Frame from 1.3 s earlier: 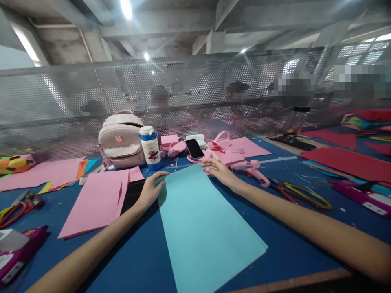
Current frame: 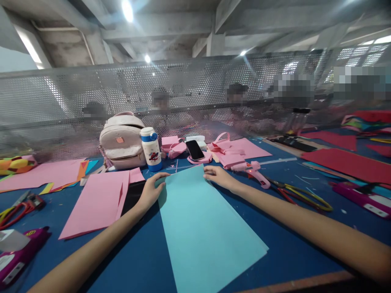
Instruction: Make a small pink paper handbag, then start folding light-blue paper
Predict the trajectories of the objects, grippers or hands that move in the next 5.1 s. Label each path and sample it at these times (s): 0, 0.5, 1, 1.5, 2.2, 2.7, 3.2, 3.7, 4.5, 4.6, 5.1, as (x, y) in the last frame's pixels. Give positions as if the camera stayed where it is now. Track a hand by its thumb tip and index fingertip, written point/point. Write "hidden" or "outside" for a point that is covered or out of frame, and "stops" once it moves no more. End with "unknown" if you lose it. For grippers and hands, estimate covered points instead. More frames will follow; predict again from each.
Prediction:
light-blue paper sheet: (205, 223) (205, 224) (207, 223) (204, 207) (207, 210) (206, 211) (203, 218) (203, 224) stops
left hand: (164, 183)/(169, 176) (163, 182)/(169, 175) (169, 182)/(170, 179) (164, 176)/(160, 183) (168, 203)/(166, 193) (167, 186)/(162, 169) (179, 192)/(187, 177) (178, 194)/(186, 184) stops
right hand: (201, 177)/(201, 174) (205, 183)/(211, 184) (204, 177)/(201, 177) (220, 187)/(215, 184) (215, 179)/(213, 175) (212, 177)/(207, 175) (204, 181)/(196, 180) (206, 187)/(195, 182) (206, 187)/(195, 182) (206, 187)/(195, 182) (207, 187)/(197, 185)

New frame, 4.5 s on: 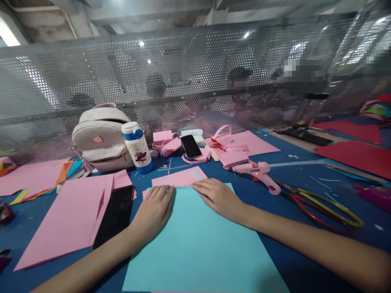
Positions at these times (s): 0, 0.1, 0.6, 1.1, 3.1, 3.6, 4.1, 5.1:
left hand: (166, 202)/(176, 188) (166, 202)/(176, 188) (167, 202)/(176, 189) (167, 203)/(173, 186) (167, 203)/(174, 186) (157, 195)/(164, 180) (164, 191)/(159, 192) (160, 186)/(172, 187)

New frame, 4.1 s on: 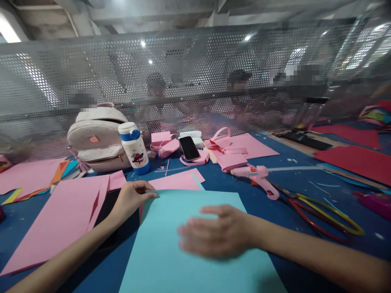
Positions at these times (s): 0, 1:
left hand: (160, 194)/(155, 195) (154, 188)/(168, 190)

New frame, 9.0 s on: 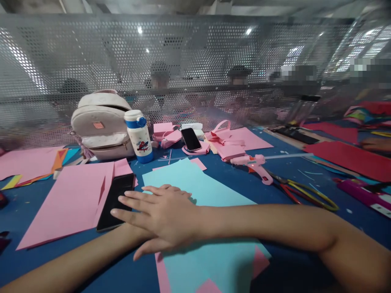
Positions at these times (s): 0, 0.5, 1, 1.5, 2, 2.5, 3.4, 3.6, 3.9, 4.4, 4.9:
light-blue paper sheet: (202, 218) (202, 218) (202, 218) (202, 218) (205, 218) (202, 208) (196, 204) (189, 202) (181, 192) (219, 214) (225, 218)
left hand: (204, 211)/(201, 188) (177, 201)/(183, 198) (182, 213)/(185, 205) (191, 222)/(205, 207) (202, 271)/(215, 241) (193, 234)/(204, 226) (178, 195)/(174, 198) (178, 191)/(173, 197) (176, 178)/(169, 184) (206, 218)/(198, 203) (197, 245)/(208, 216)
right hand: (131, 252)/(115, 213) (157, 185)/(150, 179) (174, 216)/(160, 199) (209, 191)/(203, 192) (222, 186)/(213, 180) (221, 185)/(207, 173) (204, 180)/(194, 183) (224, 145)/(209, 160) (245, 151)/(234, 137) (206, 188)/(208, 161) (210, 196)/(201, 171)

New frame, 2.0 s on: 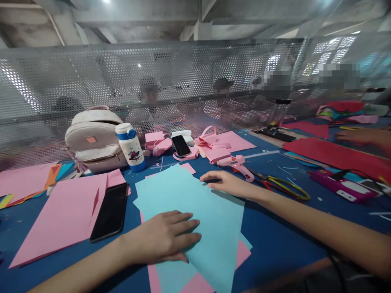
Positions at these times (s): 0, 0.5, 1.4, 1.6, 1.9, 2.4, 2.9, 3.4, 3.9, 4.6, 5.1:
light-blue paper sheet: (195, 218) (193, 209) (185, 205) (179, 204) (170, 195) (207, 213) (213, 216) (213, 210) (208, 204) (204, 207) (204, 208)
left hand: (189, 264)/(202, 236) (181, 232)/(191, 223) (166, 197)/(163, 200) (165, 193)/(161, 199) (162, 181)/(157, 188) (187, 213)/(184, 203) (185, 242)/(194, 214) (188, 230)/(194, 201) (187, 224)/(193, 200) (181, 216)/(185, 196) (181, 218)/(186, 195)
right hand: (207, 186)/(200, 181) (207, 184)/(195, 176) (186, 180)/(180, 184) (199, 148)/(190, 162) (216, 152)/(210, 141) (188, 187)/(193, 164) (196, 195)/(189, 174) (200, 190)/(191, 181) (204, 190)/(191, 182) (204, 192)/(191, 184) (202, 196)/(190, 185)

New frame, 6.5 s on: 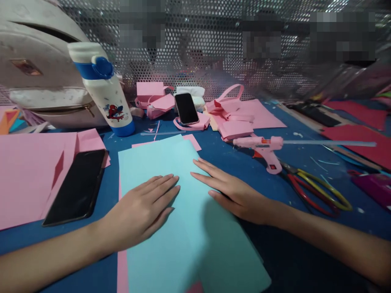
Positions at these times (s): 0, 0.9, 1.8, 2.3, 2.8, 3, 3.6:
light-blue paper sheet: (205, 208) (206, 213) (205, 214) (205, 214) (205, 214) (205, 214) (199, 202)
left hand: (171, 209)/(183, 189) (174, 264)/(195, 241) (174, 265)/(197, 246) (176, 265)/(201, 246) (176, 263)/(202, 247) (176, 264)/(197, 246) (177, 235)/(188, 203)

